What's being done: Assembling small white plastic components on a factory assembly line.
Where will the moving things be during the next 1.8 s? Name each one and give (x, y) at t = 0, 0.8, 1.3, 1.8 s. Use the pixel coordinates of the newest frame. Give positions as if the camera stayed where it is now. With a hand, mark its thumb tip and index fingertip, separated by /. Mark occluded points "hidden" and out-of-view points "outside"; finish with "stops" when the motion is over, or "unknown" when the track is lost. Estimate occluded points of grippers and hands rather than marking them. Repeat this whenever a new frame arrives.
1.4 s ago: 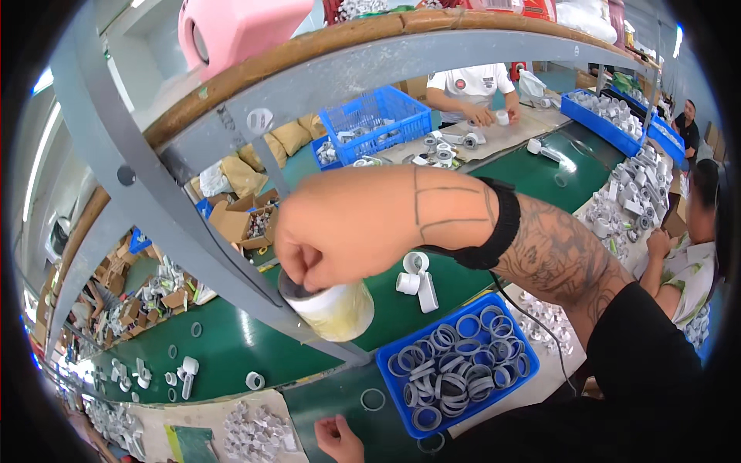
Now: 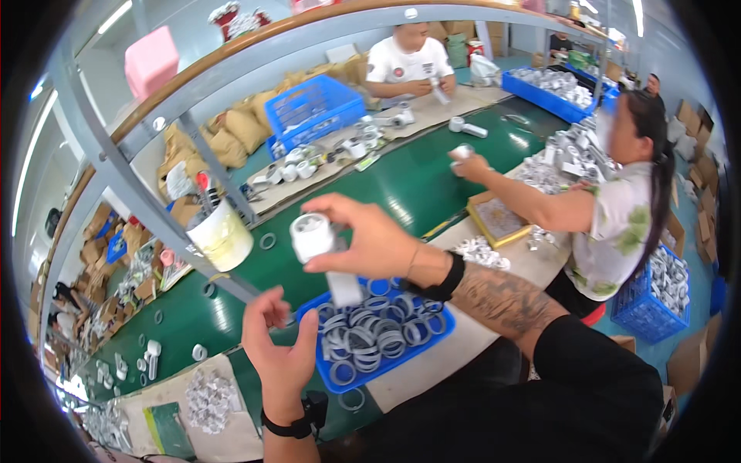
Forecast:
white plastic housing with handle: (321, 249) (364, 323) (339, 302) (323, 287)
left hand: (313, 317)/(285, 299) (384, 349)/(358, 329) (331, 331)/(309, 317) (339, 300)/(323, 279)
right hand: (319, 269)/(312, 209) (358, 348)/(369, 315) (335, 373)/(326, 335) (435, 343)/(440, 312)

